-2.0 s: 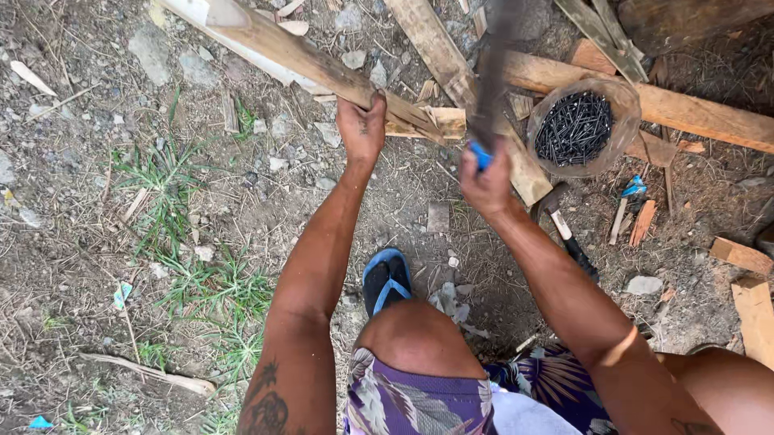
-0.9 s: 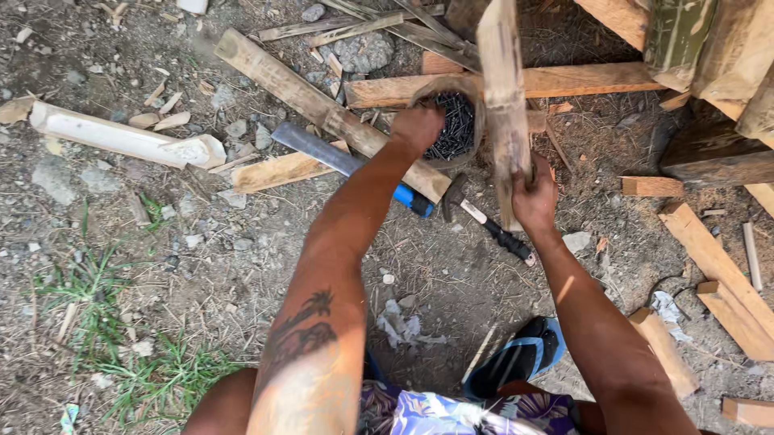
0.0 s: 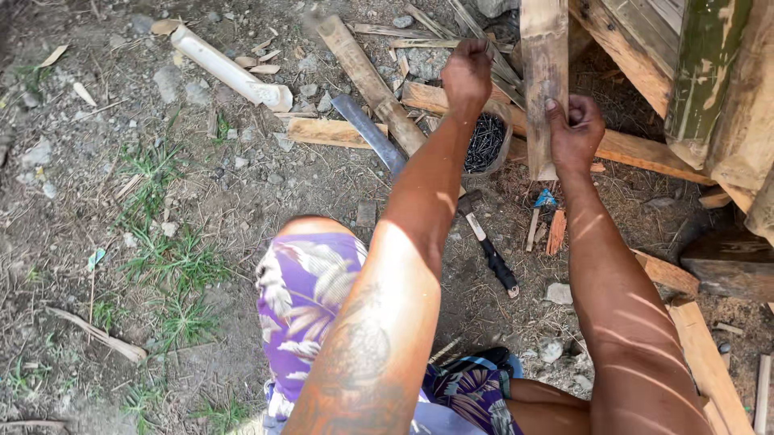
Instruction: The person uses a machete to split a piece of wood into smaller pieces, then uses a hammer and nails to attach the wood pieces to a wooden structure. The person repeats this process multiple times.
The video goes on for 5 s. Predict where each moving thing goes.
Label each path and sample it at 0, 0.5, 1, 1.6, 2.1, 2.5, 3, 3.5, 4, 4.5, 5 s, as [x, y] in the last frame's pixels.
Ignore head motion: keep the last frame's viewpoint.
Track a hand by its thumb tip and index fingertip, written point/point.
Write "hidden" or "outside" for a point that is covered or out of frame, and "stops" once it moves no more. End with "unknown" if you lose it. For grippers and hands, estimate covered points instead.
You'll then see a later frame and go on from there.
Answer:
claw hammer with white and black handle: [484, 242] [484, 242] [498, 250] [636, 153] [670, 65] [688, 58] [661, 41] [673, 45] outside outside outside
tan split bamboo slat: [544, 70] [579, 41] [635, 12] outside outside [641, 2] outside outside outside outside outside
left hand: [491, 52]/[488, 49] outside outside outside outside outside outside outside outside outside outside
right hand: [552, 105]/[561, 106] [569, 134]/[566, 131] [497, 243]/[493, 226] [610, 142]/[623, 134] [642, 51]/[663, 32] [650, 40]/[674, 19] [630, 42]/[656, 6] [642, 25]/outside outside outside outside

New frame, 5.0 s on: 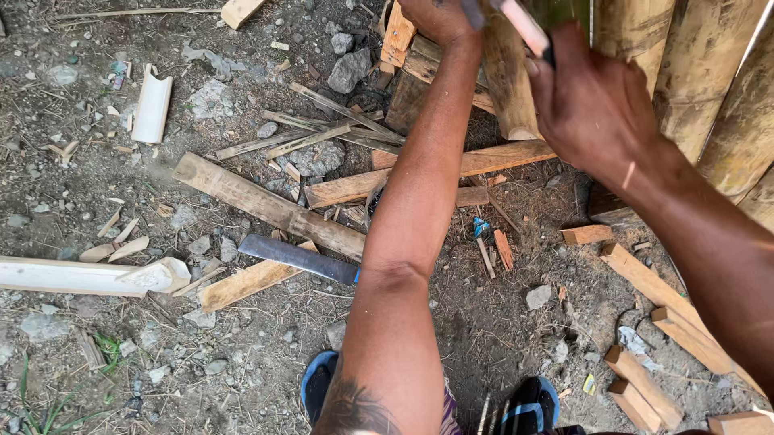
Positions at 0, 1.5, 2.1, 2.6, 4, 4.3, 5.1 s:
claw hammer with white and black handle: [530, 31] [481, 54] [461, 57] [505, 144] [539, 254] [539, 257] [567, 218]
tan split bamboo slat: [508, 66] [490, 15] [482, 14] [537, 116] [537, 116] [537, 116] [524, 86]
left hand: outside [524, 65]/[496, 50] [517, 71]/[495, 66] [487, 125]/[482, 113] [385, 226]/[390, 220] [415, 213]/[420, 207] [511, 137]/[523, 132]
right hand: [541, 56]/[557, 27] [516, 75]/[531, 39] [503, 84]/[527, 67] [529, 171]/[552, 159] [551, 276]/[560, 273] [552, 276]/[559, 276] [585, 236]/[595, 225]

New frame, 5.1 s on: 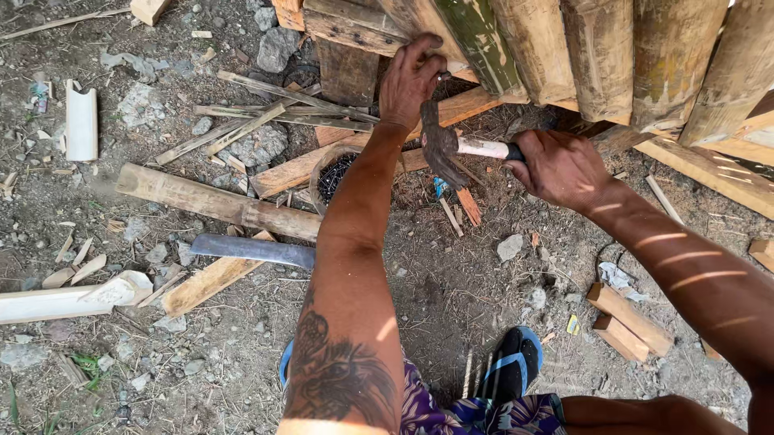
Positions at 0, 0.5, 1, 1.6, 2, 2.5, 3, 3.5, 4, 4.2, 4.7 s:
claw hammer with white and black handle: [492, 149] [487, 173] [492, 143] [477, 237] [496, 114] [485, 251] [467, 179] [513, 109] [428, 276] [414, 255] [414, 255]
tan split bamboo slat: [423, 19] [416, 14] [423, 23] [437, 19] [437, 23] [432, 31] [439, 25] [451, 24] stops
tan split bamboo slat with node: [242, 211] [242, 211] [242, 211] [242, 211] [242, 211] [242, 211] [242, 211] [242, 211] [242, 211] [242, 211] [264, 201]
left hand: [435, 77]/[441, 70] [437, 78]/[441, 76] [421, 44]/[409, 32] [427, 34]/[415, 30] [421, 36]/[416, 41] [423, 32]/[411, 44] [422, 31]/[412, 41] [425, 32]/[413, 42] [347, 101]/[339, 97] [212, 158]/[212, 162] [289, 210]/[291, 203]
right hand: [508, 163]/[523, 151] [496, 162]/[517, 153] [509, 151]/[530, 148] [490, 189]/[502, 177] [507, 150]/[532, 146] [494, 167]/[520, 159] [501, 160]/[518, 154] [531, 132]/[550, 113] [453, 271]/[459, 253] [389, 263]/[390, 252] [343, 224]/[338, 201]

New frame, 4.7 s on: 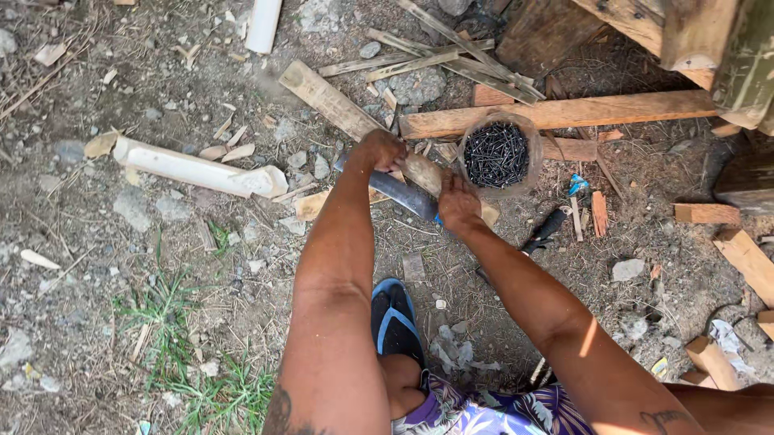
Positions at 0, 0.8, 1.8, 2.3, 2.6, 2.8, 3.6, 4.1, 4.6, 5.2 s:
machete with blue handle: [405, 197] [405, 197] [436, 223] [593, 226] [626, 209] [632, 199] [545, 43] outside outside [499, 70]
tan split bamboo slat with node: [387, 144] [410, 130] outside outside outside outside outside outside outside outside
left hand: [398, 159]/[402, 153] [403, 182]/[391, 188] [540, 6]/outside outside outside outside [677, 14]/outside [709, 6]/outside [704, 15]/outside outside
right hand: [446, 194]/[449, 169] [447, 179]/[449, 173] [440, 257]/[448, 238] [554, 271]/[561, 266] [571, 244]/[578, 249] [566, 240]/[579, 237] [505, 130]/[518, 112] [524, 51]/[535, 36] [511, 55]/[517, 45] [470, 149]/[483, 137]

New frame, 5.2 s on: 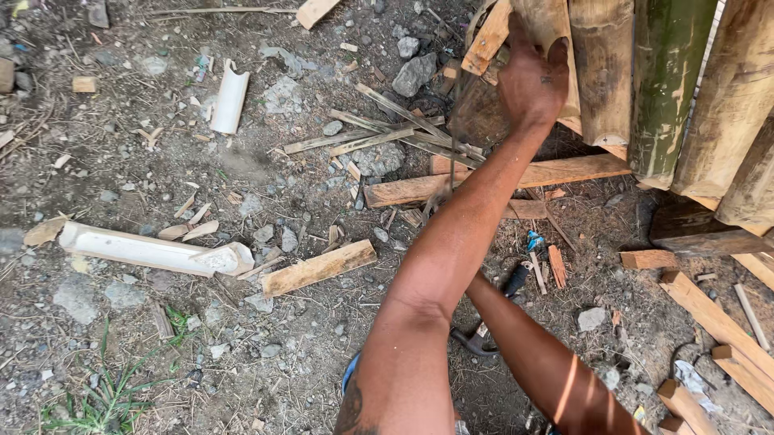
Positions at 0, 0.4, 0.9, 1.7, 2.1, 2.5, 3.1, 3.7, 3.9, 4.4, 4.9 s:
machete with blue handle: [453, 151] [435, 167] [430, 266] [285, 287] outside [267, 292] [283, 268] [230, 315] [265, 286] [301, 157] [244, 257]
tan split bamboo slat with node: [547, 36] [503, 34] [274, 145] [297, 263] [296, 264] [289, 262] [280, 274] [277, 273] [273, 264] [281, 273] [280, 275]
left hand: [562, 50]/[520, 24] [524, 28]/[477, 26] [295, 216]/[263, 209] [276, 336]/[260, 320] [269, 337]/[264, 324] [265, 333]/[259, 318] [268, 336]/[264, 321] [263, 336]/[263, 317] [268, 343]/[264, 318] [268, 340]/[266, 323] [271, 350]/[263, 335]
right hand: [435, 216]/[445, 205] [451, 271]/[456, 261] [433, 295]/[429, 296] [335, 291]/[331, 276] [297, 348]/[290, 334] [310, 304]/[311, 293] [319, 285]/[323, 286] [299, 300]/[289, 286] [321, 284]/[315, 272] [303, 256]/[305, 240] [288, 287]/[275, 264]

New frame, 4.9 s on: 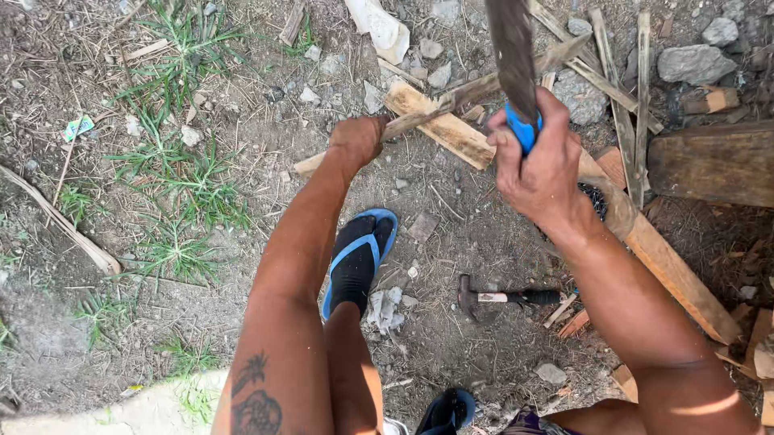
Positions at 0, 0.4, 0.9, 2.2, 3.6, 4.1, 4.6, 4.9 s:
machete with blue handle: [515, 60] [428, 109] [658, 29] [464, 99] [511, 94] [453, 87] [453, 99] [485, 88]
tan split bamboo slat with node: [447, 101] [453, 100] [454, 105] [475, 105] [459, 95] [457, 90] [461, 94] [456, 102]
left hand: [374, 145]/[379, 127] [377, 139]/[387, 124] [382, 131]/[385, 122] [391, 129]/[394, 129] [386, 134]/[393, 124] [381, 130]/[384, 122] [383, 131]/[387, 123] [387, 152]/[377, 137]
right hand: [502, 135]/[527, 103] [480, 151]/[486, 132] [595, 96]/[622, 76] [472, 144]/[482, 136] [499, 149]/[504, 142] [469, 149]/[477, 142] [456, 153]/[456, 153] [494, 154]/[505, 137]

